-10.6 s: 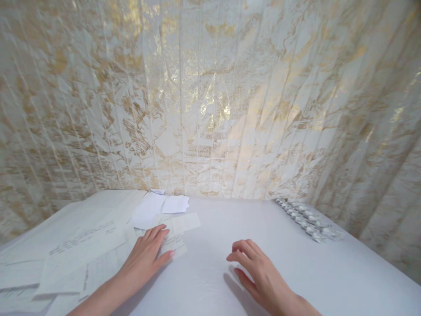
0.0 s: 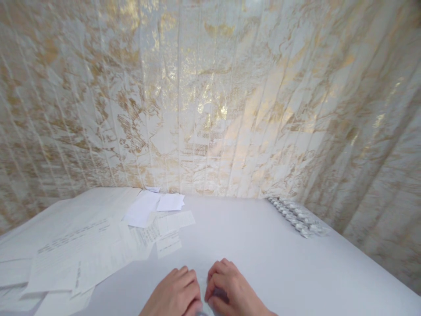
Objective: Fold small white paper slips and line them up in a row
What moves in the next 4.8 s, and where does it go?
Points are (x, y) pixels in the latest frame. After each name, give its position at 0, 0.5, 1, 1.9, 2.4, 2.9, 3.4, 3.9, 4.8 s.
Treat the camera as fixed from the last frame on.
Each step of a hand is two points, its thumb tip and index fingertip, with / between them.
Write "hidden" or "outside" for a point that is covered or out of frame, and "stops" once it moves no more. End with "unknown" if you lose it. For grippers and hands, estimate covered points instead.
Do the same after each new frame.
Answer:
small white printed paper slip: (205, 308) (206, 306) (207, 294) (204, 289) (211, 300) (208, 297) (206, 297) (203, 296) (203, 296)
left hand: (195, 298)/(196, 305) (196, 284)/(201, 291) (194, 285)/(201, 290) unknown
right hand: (216, 300)/(207, 304) (215, 295)/(212, 305) (210, 311)/outside (210, 302)/(211, 314) (229, 297)/(205, 295) (220, 309)/(213, 300) (210, 302)/(211, 300) (210, 306)/(206, 301) (225, 293)/(210, 281)

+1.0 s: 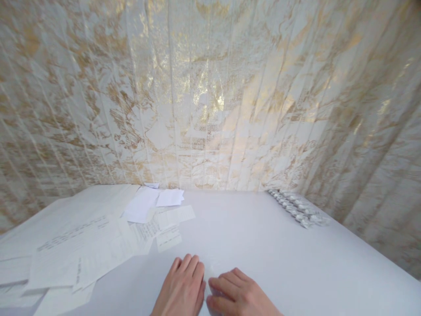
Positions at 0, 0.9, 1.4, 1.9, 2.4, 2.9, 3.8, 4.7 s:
right hand: (209, 302)/(214, 310) (210, 294)/(211, 305) (229, 288)/(205, 287) (220, 299)/(213, 291) (211, 293)/(211, 291) (210, 296)/(206, 292) (225, 284)/(210, 274) (215, 275)/(211, 279)

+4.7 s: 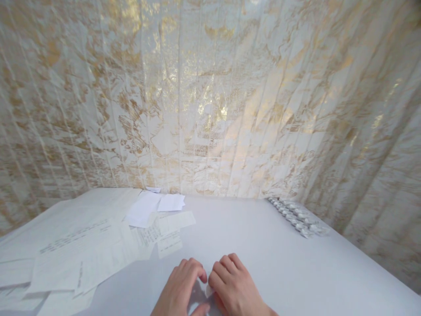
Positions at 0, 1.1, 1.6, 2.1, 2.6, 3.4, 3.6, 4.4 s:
small white printed paper slip: (205, 291) (207, 283) (211, 282) (212, 284) (212, 282) (217, 276) (215, 271) (218, 275)
left hand: (191, 309)/(203, 288) (197, 285)/(200, 289) (199, 286)/(203, 286) (197, 290)/(206, 288) (200, 282)/(204, 289) (207, 272)/(214, 285) (214, 277)/(212, 264) (220, 285)/(215, 264)
right hand: (216, 284)/(211, 288) (214, 281)/(216, 282) (211, 285)/(214, 277) (229, 284)/(215, 280) (219, 290)/(207, 283) (221, 284)/(215, 285) (224, 279)/(213, 275) (224, 279)/(211, 280)

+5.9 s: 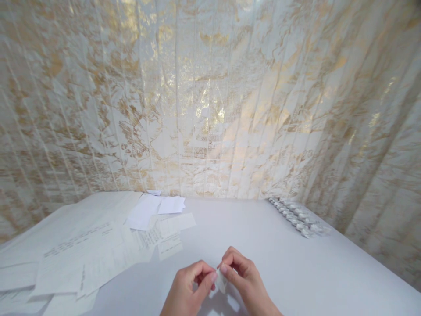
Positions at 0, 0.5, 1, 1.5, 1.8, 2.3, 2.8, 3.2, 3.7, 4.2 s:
small white printed paper slip: (220, 279) (218, 282) (216, 274) (213, 279) (211, 274) (211, 278) (213, 276) (216, 266) (216, 267) (220, 268)
left hand: (216, 272)/(215, 288) (220, 275)/(211, 290) (218, 267)/(208, 283) (217, 267)/(208, 282) (212, 258)/(209, 278) (213, 261)/(211, 283) (212, 261)/(213, 281) (213, 266)/(209, 272) (216, 272)/(210, 289) (219, 275)/(215, 292)
right hand: (222, 265)/(223, 278) (219, 269)/(219, 281) (222, 264)/(216, 265) (227, 288)/(214, 285) (223, 283)/(215, 279) (220, 284)/(216, 288) (222, 284)/(221, 289) (219, 273)/(219, 280) (222, 276)/(224, 279) (221, 278)/(216, 267)

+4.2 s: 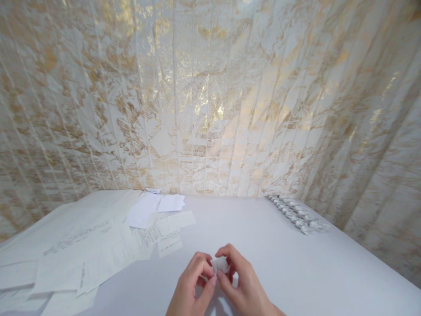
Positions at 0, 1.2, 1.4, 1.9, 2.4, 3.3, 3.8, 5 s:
small white printed paper slip: (220, 265) (214, 264) (212, 268) (215, 268) (217, 269) (216, 269) (217, 268) (216, 260)
left hand: (218, 272)/(214, 288) (215, 264)/(214, 275) (220, 274)/(210, 274) (214, 271)/(212, 272) (214, 275)/(215, 287) (215, 270)/(208, 286) (214, 265)/(207, 284) (212, 257)/(212, 273)
right hand: (220, 275)/(216, 264) (217, 265)/(218, 274) (215, 267)/(215, 273) (215, 269)/(216, 263) (221, 274)/(214, 267) (218, 264)/(219, 274) (216, 268)/(224, 275) (225, 251)/(215, 257)

